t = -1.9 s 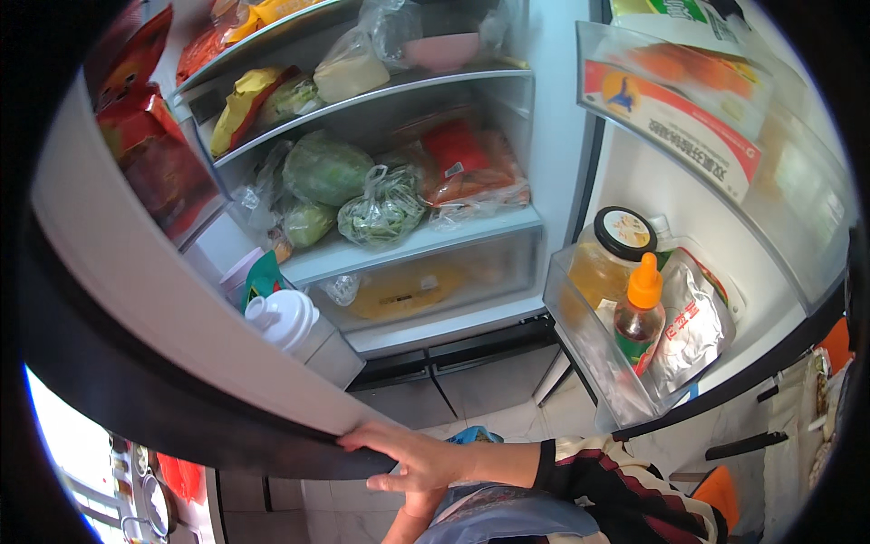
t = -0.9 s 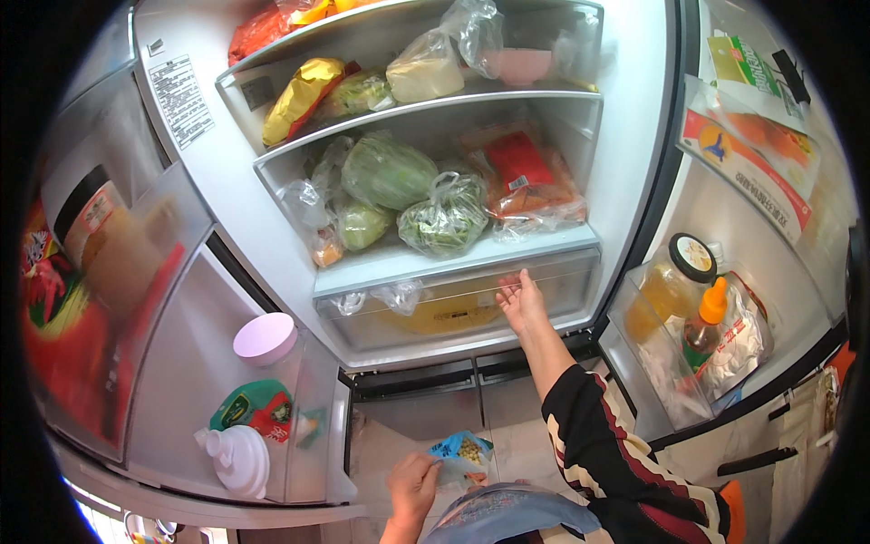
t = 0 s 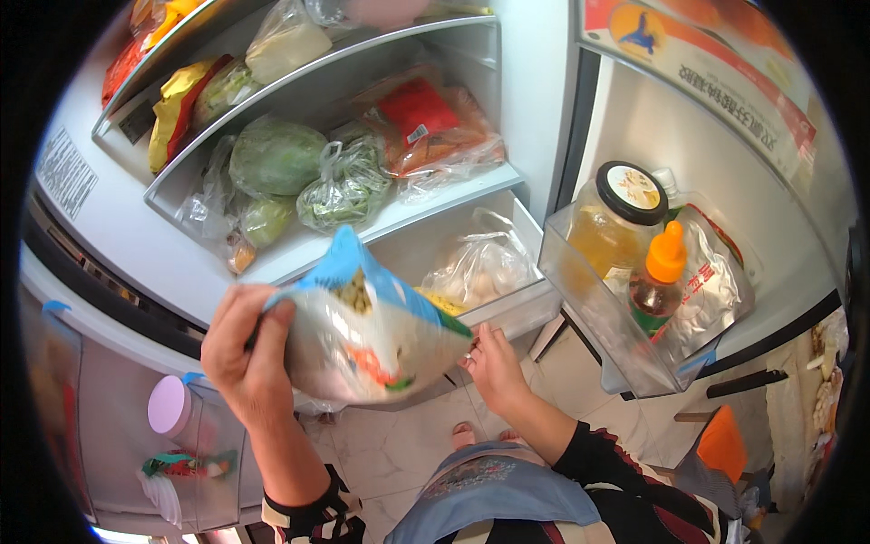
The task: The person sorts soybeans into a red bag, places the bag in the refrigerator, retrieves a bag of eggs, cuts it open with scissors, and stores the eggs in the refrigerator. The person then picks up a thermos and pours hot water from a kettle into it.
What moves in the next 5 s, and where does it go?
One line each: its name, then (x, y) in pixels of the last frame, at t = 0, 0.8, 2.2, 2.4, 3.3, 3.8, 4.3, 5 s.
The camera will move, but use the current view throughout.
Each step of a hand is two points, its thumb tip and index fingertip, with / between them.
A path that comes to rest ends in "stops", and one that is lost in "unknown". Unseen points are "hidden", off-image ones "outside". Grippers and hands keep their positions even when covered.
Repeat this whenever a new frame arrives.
blue and white soybean pouch: (370, 333) (415, 260) (433, 243) (442, 243) (463, 242) (445, 243) (465, 240) (456, 233)
clear-fronted refrigerator drawer: (455, 306) (415, 339) stops
small loose clear bag of eggs: (483, 272) (483, 272) (483, 272) (483, 272) (483, 272) (483, 272) (483, 272) (469, 284)
left hand: (288, 307)/(282, 307) (394, 242)/(389, 244) (407, 262)/(394, 269) (418, 264)/(403, 264) (448, 211)/(448, 212) (417, 206)/(417, 205) (435, 207)/(432, 203) (441, 269)/(446, 257)
right hand: (488, 323)/(474, 332) (485, 366)/(475, 373) (462, 197)/(461, 198) (481, 200)/(478, 202) (489, 205)/(487, 211) (467, 198)/(462, 199) (472, 190)/(480, 180) (473, 276)/(478, 254)

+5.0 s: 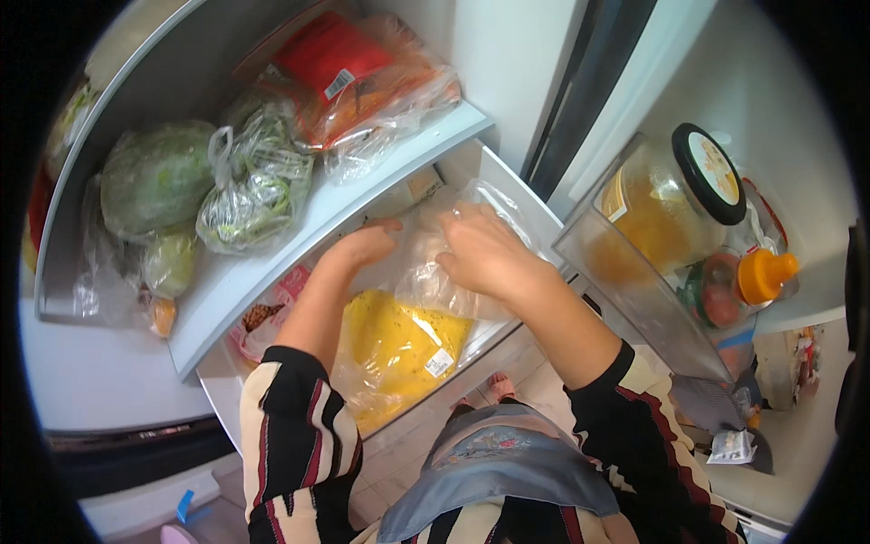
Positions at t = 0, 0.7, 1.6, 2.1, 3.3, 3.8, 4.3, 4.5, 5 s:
large clear bag of yellow grain: (397, 351) (397, 351) (397, 351) (383, 351) (375, 355) (366, 374) (355, 375) (358, 369) (356, 326)
clear bag with small yellow packet: (263, 385) (263, 385) (263, 385) (263, 385) (279, 391) (277, 390) (255, 413) stops
small loose clear bag of eggs: (449, 269) (462, 266) (436, 296) stops
left hand: (397, 244)/(399, 226) (351, 435)/(346, 418) (294, 471)/(257, 451) (317, 428)/(296, 410) (236, 409)/(250, 414) (238, 419)/(240, 412) (299, 420)/(280, 416) (316, 423)/(312, 424) (392, 387)/(385, 392)
right hand: (449, 255)/(447, 224) (501, 251)/(491, 237) (417, 363)/(377, 305) (317, 406)/(292, 391) (336, 415)/(331, 411) (314, 313)/(341, 332) (260, 331)/(313, 353) (235, 310)/(276, 334) (229, 273)/(254, 297)

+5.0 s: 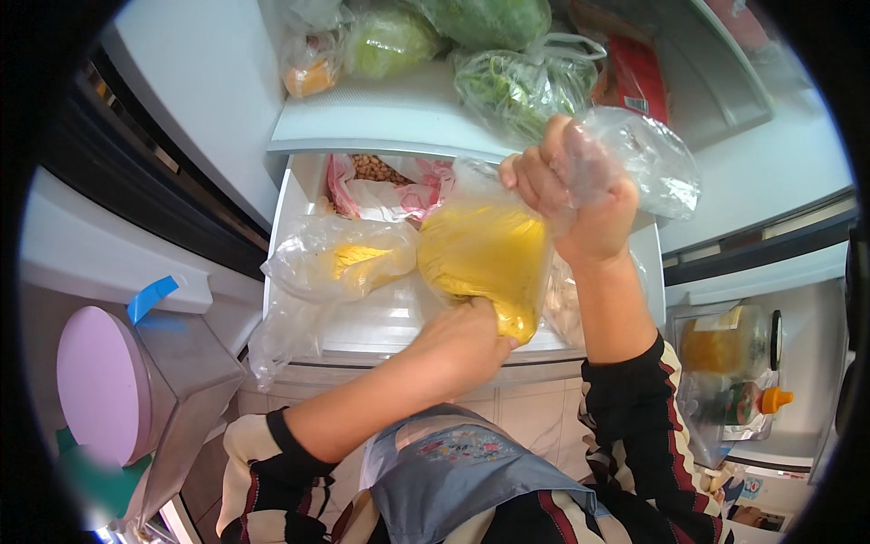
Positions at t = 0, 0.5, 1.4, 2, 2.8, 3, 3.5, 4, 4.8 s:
large clear bag of yellow grain: (485, 258) (488, 272) (511, 276) (500, 282) (490, 280) (497, 284) (458, 265) (517, 280) (517, 280)
clear bag with small yellow packet: (347, 262) (347, 262) (347, 262) (375, 310) (368, 287) stops
left hand: (514, 333)/(480, 332) (433, 294)/(428, 264) (436, 261)/(448, 218) (296, 294)/(301, 282) (420, 309)/(425, 241) (470, 322)/(478, 219) (443, 337)/(443, 322) (555, 259)/(545, 233) (564, 248)/(551, 221)
right hand: (577, 135)/(568, 171) (573, 217)/(571, 239) (567, 236)/(564, 251) (552, 223)/(551, 236) (497, 269)/(496, 253) (536, 299)/(553, 251) (590, 346)/(583, 330) (638, 373)/(640, 359) (622, 408)/(619, 400)

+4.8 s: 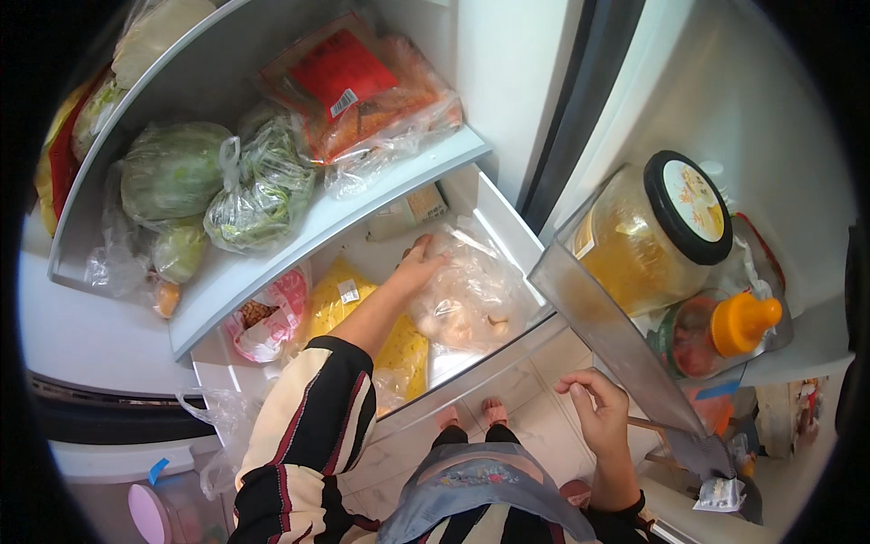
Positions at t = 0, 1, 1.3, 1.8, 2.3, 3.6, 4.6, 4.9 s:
large knotted clear bag of eggs: hidden (807, 359) (807, 359) (807, 359) (807, 359) (802, 355) (813, 351) (822, 345)
left hand: (445, 255)/(429, 234) (369, 281)/(370, 287) outside (706, 473)/(716, 463) (754, 364)/(756, 362) (780, 276)/(778, 276) (784, 282)/(783, 284) (786, 297)/(783, 302)
right hand: (574, 387)/(566, 381) (580, 437)/(576, 455) (646, 455)/(647, 449) (724, 474)/(731, 466) (750, 414)/(750, 410) (812, 359)/(809, 361) (823, 369)/(821, 366) (828, 368)/(827, 363)

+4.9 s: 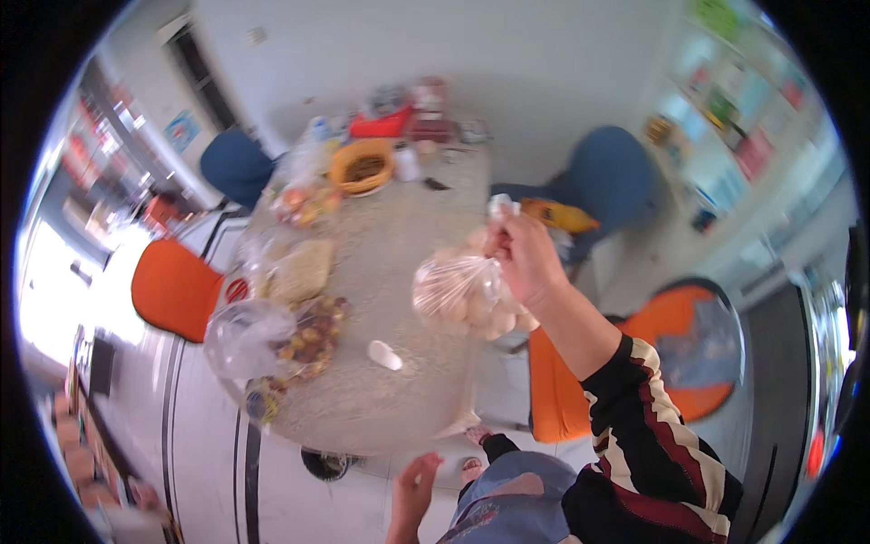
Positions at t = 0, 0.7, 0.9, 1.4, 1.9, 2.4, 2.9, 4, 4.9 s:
large knotted clear bag of eggs: (469, 292) (701, 500) (741, 496) (791, 448) (818, 423) (829, 418) hidden (824, 428) (825, 430)
left hand: (435, 466)/(436, 455) (664, 469)/(664, 480) (721, 466)/(713, 478) (776, 427)/(768, 442) (806, 408)/(799, 422) (821, 404)/(814, 419) (821, 412)/(817, 424) (818, 418)/(812, 419) (823, 433)/(820, 439)
right hand: (500, 210)/(497, 228) (751, 480)/(743, 485) (779, 473)/(775, 473) (814, 439)/(812, 438) unknown

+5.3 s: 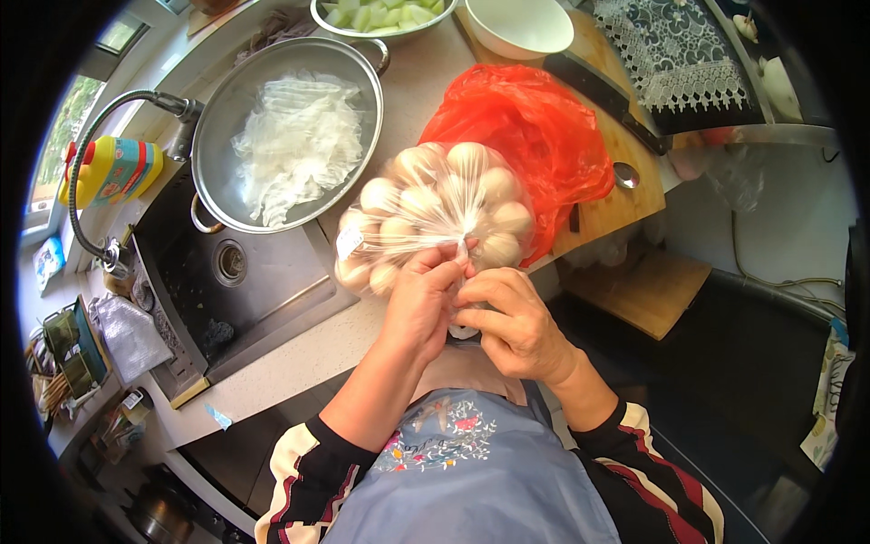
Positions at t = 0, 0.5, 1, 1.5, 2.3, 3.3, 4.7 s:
large knotted clear bag of eggs: (435, 218) (436, 213) (425, 212) (427, 215) (429, 209) (454, 209) (441, 214)
metal spoon: (624, 175) (624, 175) (624, 175) (624, 175) (624, 175) (624, 175) (484, 306)
left hand: (464, 258)/(472, 244) (469, 264)/(469, 240) (451, 236)/(450, 215) (448, 225)/(442, 227) (441, 224)/(437, 225) (431, 221)/(428, 216) (436, 212)/(432, 216)
right hand: (489, 322)/(470, 317) (473, 259)/(479, 250) (501, 201)/(492, 217) (485, 205)/(483, 196) (461, 218)/(463, 215) (458, 224)/(464, 219) (461, 248)/(460, 279)

